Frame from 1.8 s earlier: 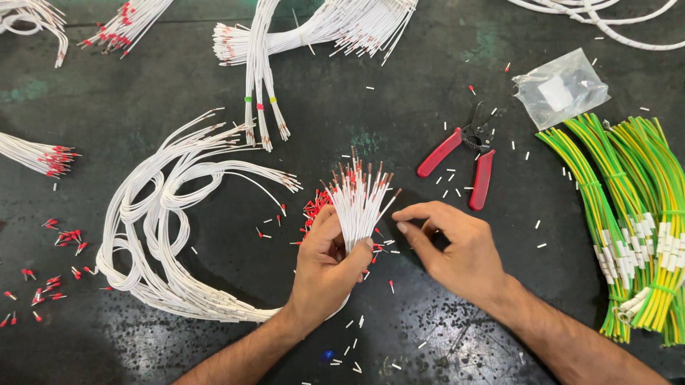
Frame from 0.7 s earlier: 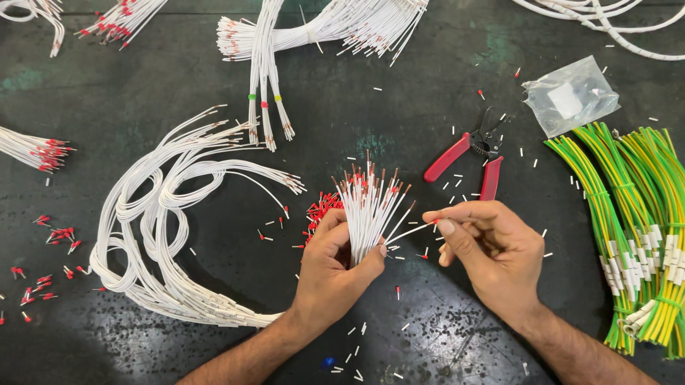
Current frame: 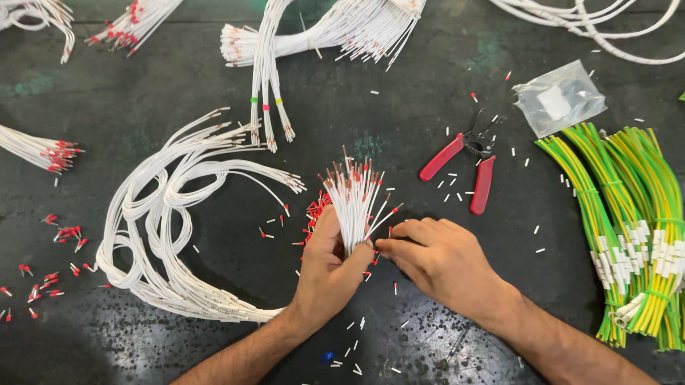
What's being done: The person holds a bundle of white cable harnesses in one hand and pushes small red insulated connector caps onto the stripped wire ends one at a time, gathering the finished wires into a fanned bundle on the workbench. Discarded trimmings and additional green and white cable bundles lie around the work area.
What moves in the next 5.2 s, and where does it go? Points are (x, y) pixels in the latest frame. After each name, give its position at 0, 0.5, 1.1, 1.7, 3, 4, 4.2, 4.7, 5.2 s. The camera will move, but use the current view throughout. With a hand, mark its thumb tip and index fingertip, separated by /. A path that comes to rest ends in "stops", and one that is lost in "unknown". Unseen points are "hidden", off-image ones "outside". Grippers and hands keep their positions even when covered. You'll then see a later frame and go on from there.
white cable harness bundle: (352, 219) (353, 222) (364, 222) (361, 218) (355, 213) (365, 219) (371, 223) stops
left hand: (366, 247)/(366, 224) (376, 246)/(371, 219) (380, 247)/(383, 239) (377, 245)/(378, 239) (371, 240)/(372, 234) (381, 244)/(382, 237) (384, 249)/(387, 244) stops
right hand: (392, 261)/(382, 247) (404, 229)/(407, 211) (441, 207)/(434, 198) (413, 233)/(411, 222) (424, 256)/(424, 242) (437, 209)/(431, 200) (443, 207)/(435, 197) (443, 206)/(437, 189) (440, 211)/(433, 193)

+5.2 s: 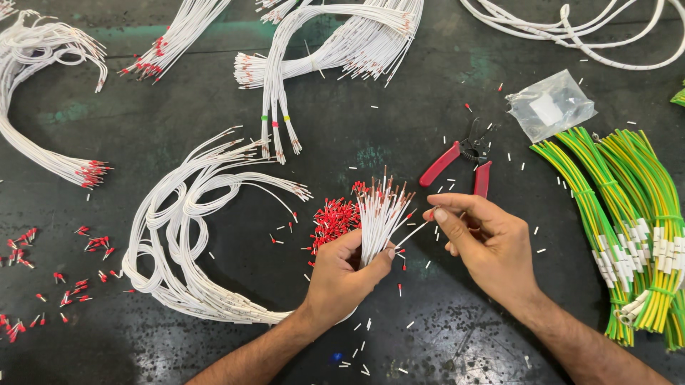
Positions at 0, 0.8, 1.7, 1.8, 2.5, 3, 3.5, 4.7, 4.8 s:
red connector cap: (432, 215) (428, 215) (413, 213) (415, 216) hidden hidden hidden hidden hidden
red connector cap: hidden hidden hidden hidden (442, 206) (439, 209) (438, 210) (419, 206) (419, 206)
left hand: (391, 255)/(392, 252) (387, 251)/(388, 251) (385, 250)/(382, 236) (387, 259)/(388, 232) (389, 265)/(394, 258) (385, 260)/(390, 245) (385, 260)/(390, 248) (375, 257)/(385, 249) (375, 258)/(386, 246)
right hand: (441, 215)/(435, 200) (437, 220)/(432, 204) (442, 207)/(444, 188) (443, 209)/(441, 198) (455, 209)/(448, 197) (453, 210)/(444, 199) (452, 211)/(444, 200) (417, 270)/(408, 253) (415, 270)/(409, 257)

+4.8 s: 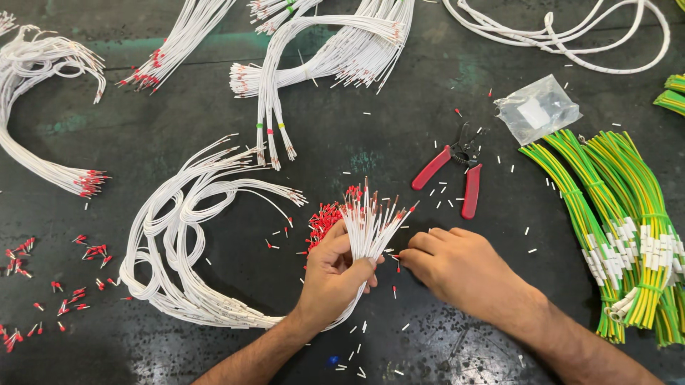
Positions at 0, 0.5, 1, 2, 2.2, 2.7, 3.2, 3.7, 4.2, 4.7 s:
red connector cap: hidden hidden hidden (426, 205) (424, 208) (424, 210) (420, 215) (401, 210) (411, 216) (405, 211)
left hand: (370, 262)/(381, 249) (377, 260)/(381, 247) (375, 261)/(378, 244) (381, 268)/(382, 255) (380, 270)/(381, 259) (378, 274)/(379, 264) (377, 276)/(378, 266) (369, 271)/(370, 261) (369, 266)/(374, 257) (367, 262)/(372, 250)
right hand: (410, 272)/(404, 259) (400, 275)/(397, 261) (395, 272)/(386, 259) (440, 209)/(428, 199) (442, 208)/(430, 196) (439, 211)/(429, 200) (433, 216)/(424, 206) (406, 241)/(408, 223) (405, 255)/(394, 239) (403, 252)/(400, 233)

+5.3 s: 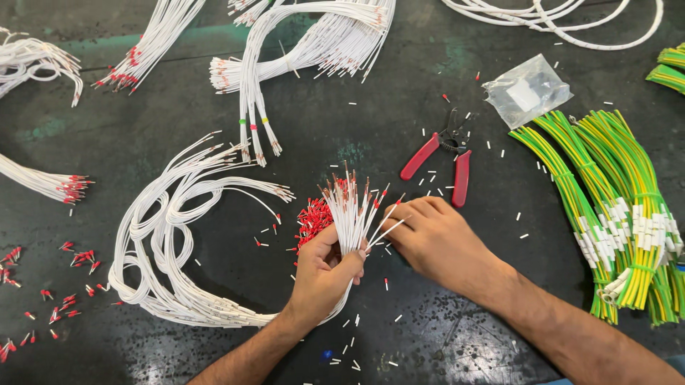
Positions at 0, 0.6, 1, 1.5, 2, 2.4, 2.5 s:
red connector cap: hidden hidden hidden (421, 198) (419, 202) (407, 209) (400, 198)
right hand: (395, 243)/(386, 227) (411, 210)/(408, 194) (433, 194)/(423, 183) (434, 196)/(424, 186) (432, 202)/(422, 190) (419, 211)/(415, 185) (414, 215)/(414, 190)

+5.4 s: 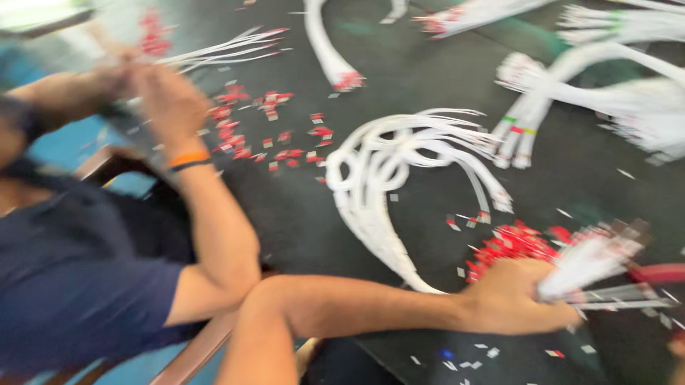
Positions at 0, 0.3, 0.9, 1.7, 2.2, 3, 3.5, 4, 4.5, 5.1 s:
white cable harness bundle: (578, 264) (559, 272) (528, 277) (527, 277) (525, 273) (531, 266) (532, 276) (529, 276) stops
red connector cap: hidden (660, 305) (637, 307) (637, 312) (601, 312) (595, 269) hidden hidden hidden hidden
left hand: (572, 320)/(567, 305) (558, 315)/(558, 304) (535, 310)/(536, 306) (535, 312)/(535, 307) (534, 308)/(532, 304) (521, 286)/(519, 304) (529, 304)/(543, 297) (531, 310)/(539, 301) stops
right hand: (663, 304)/(669, 303) (675, 328)/(680, 325) (654, 319)/(651, 300) (657, 324)/(651, 304) (621, 320)/(608, 308) (585, 312)/(595, 307) (610, 309)/(616, 298) (623, 314)/(615, 296) (642, 319)/(630, 299) (646, 319)/(635, 300)

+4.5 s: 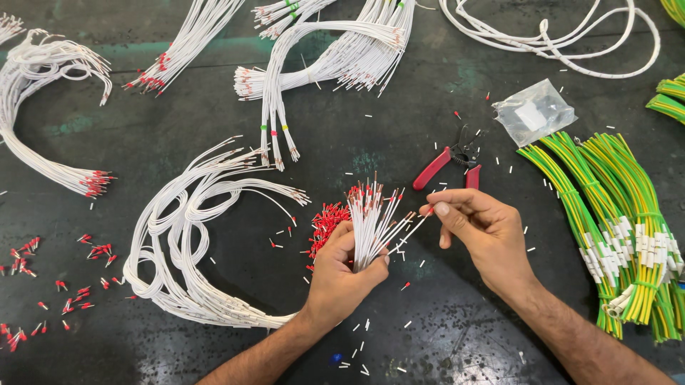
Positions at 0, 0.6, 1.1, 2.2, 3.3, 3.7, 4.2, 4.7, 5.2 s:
red connector cap: hidden hidden hidden hidden (429, 211) (426, 215) (428, 216) (415, 220) hidden
left hand: (385, 260)/(385, 250) (386, 259)/(386, 250) (381, 257)/(381, 247) (373, 252)/(378, 242) (382, 256)/(384, 246) (382, 258)/(384, 248) (381, 258)/(384, 249) (377, 258)/(379, 246) (371, 250)/(372, 236)
right hand: (442, 209)/(431, 199) (444, 208)/(433, 198) (432, 218)/(426, 197) (410, 265)/(399, 247) (442, 213)/(435, 204) (440, 218)/(435, 208) (440, 220)/(437, 208) (428, 224)/(425, 204) (416, 242)/(403, 223)

